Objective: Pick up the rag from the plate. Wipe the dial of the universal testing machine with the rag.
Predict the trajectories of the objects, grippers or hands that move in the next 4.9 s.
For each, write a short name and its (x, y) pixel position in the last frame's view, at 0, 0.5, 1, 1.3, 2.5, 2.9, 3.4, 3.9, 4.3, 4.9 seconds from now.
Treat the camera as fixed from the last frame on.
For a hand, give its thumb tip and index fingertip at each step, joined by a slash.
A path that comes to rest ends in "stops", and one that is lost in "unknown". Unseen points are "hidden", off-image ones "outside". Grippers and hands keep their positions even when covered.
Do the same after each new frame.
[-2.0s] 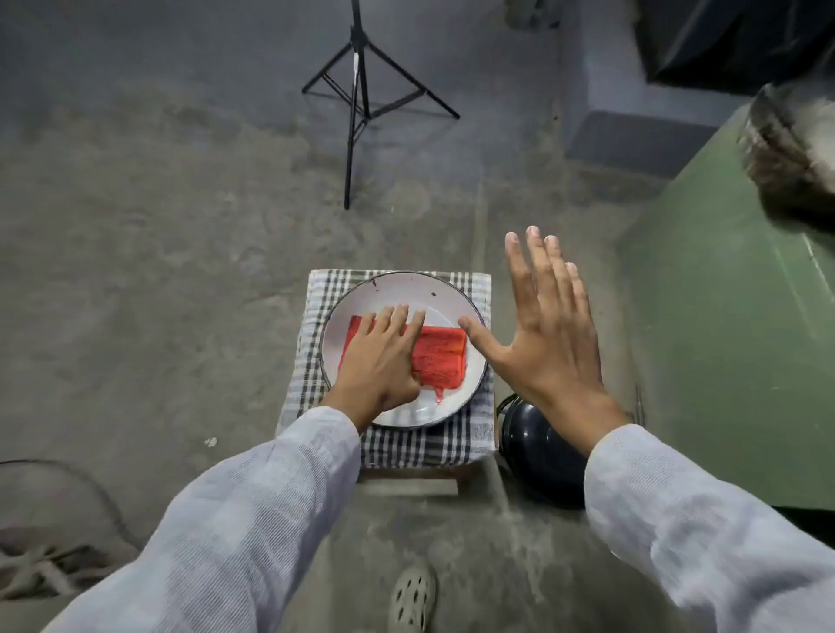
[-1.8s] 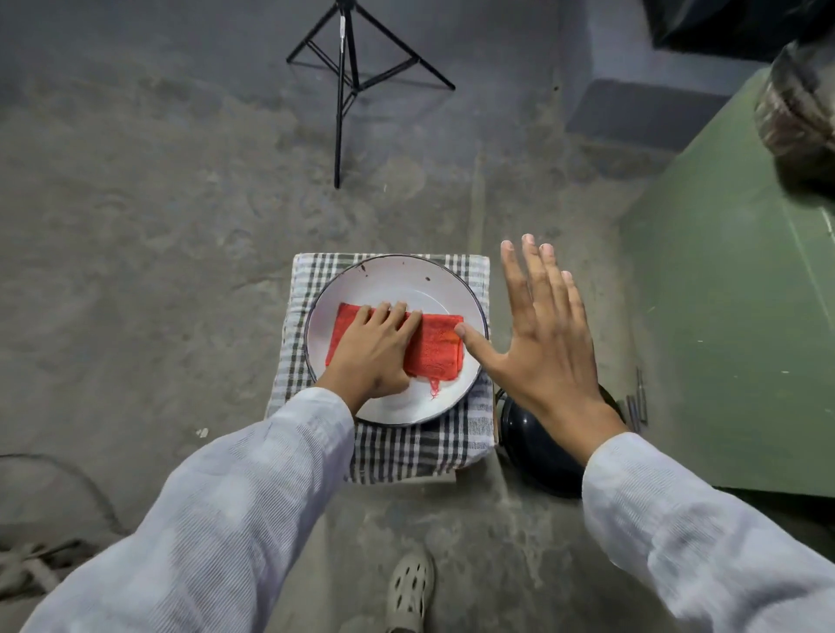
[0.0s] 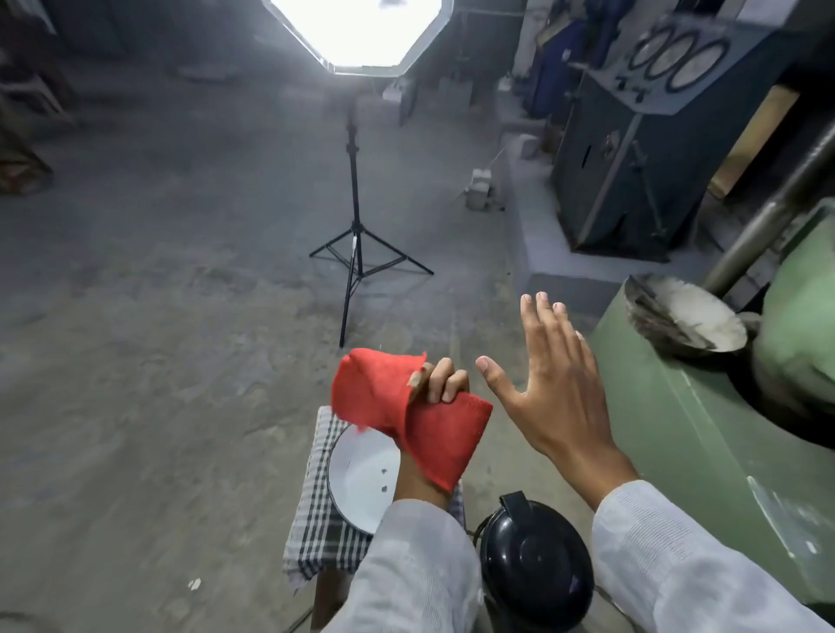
red rag: (407, 411) (545, 332) outside hidden hidden hidden hidden hidden hidden hidden
left hand: (425, 353)/(430, 361) (557, 273)/(585, 242) outside unknown
right hand: (484, 357)/(530, 294) outside unknown

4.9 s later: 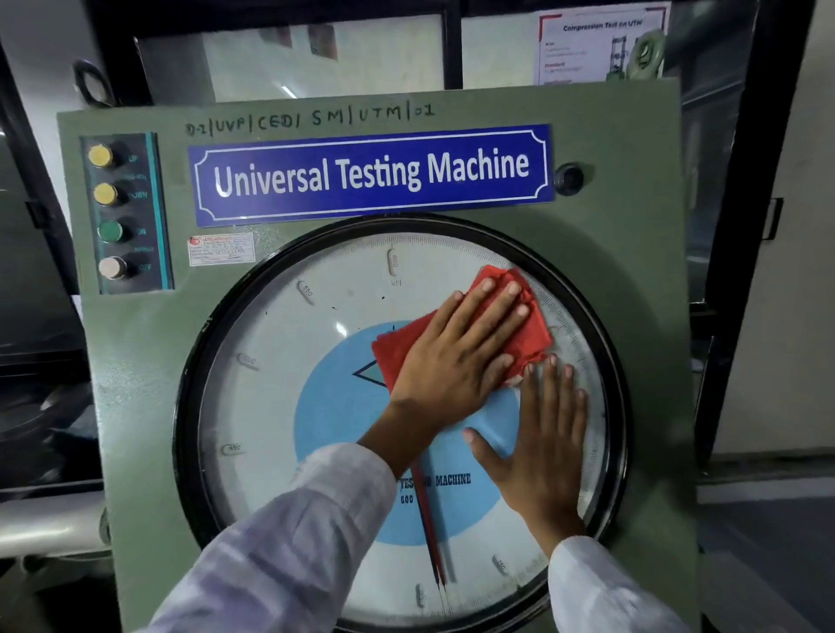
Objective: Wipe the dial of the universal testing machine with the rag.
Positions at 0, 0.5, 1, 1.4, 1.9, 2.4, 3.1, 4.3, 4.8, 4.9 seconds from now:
red rag: (470, 333) (336, 321) (411, 304) (275, 300) (482, 309) (260, 290) (502, 270) (209, 328) outside outside
left hand: (498, 348)/(506, 296) (369, 319)/(347, 273) (429, 312)/(415, 255) (321, 291)/(280, 245) (508, 318)/(524, 265) (283, 278)/(244, 253) (522, 276)/(511, 233) (172, 347)/(144, 319) outside unknown
right hand: (473, 419)/(539, 365) (473, 425)/(547, 380) (476, 421)/(547, 376) (476, 423)/(540, 374) (476, 423)/(538, 374) (474, 413)/(541, 367) (474, 417)/(537, 370) (323, 421)/(393, 332) outside outside

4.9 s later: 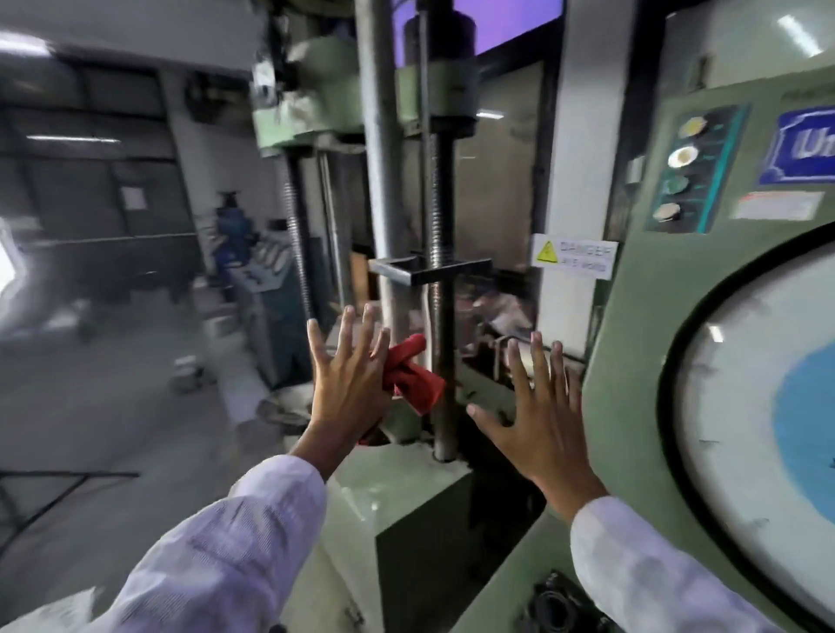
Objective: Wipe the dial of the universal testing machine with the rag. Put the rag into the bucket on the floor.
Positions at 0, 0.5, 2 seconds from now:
red rag: (407, 378) (205, 497) (171, 621)
left hand: (386, 390)/(379, 337) (163, 521)/(152, 469) outside/(151, 614)
right hand: (474, 403)/(517, 339) (281, 494)/(317, 413) (207, 567)/(230, 523)

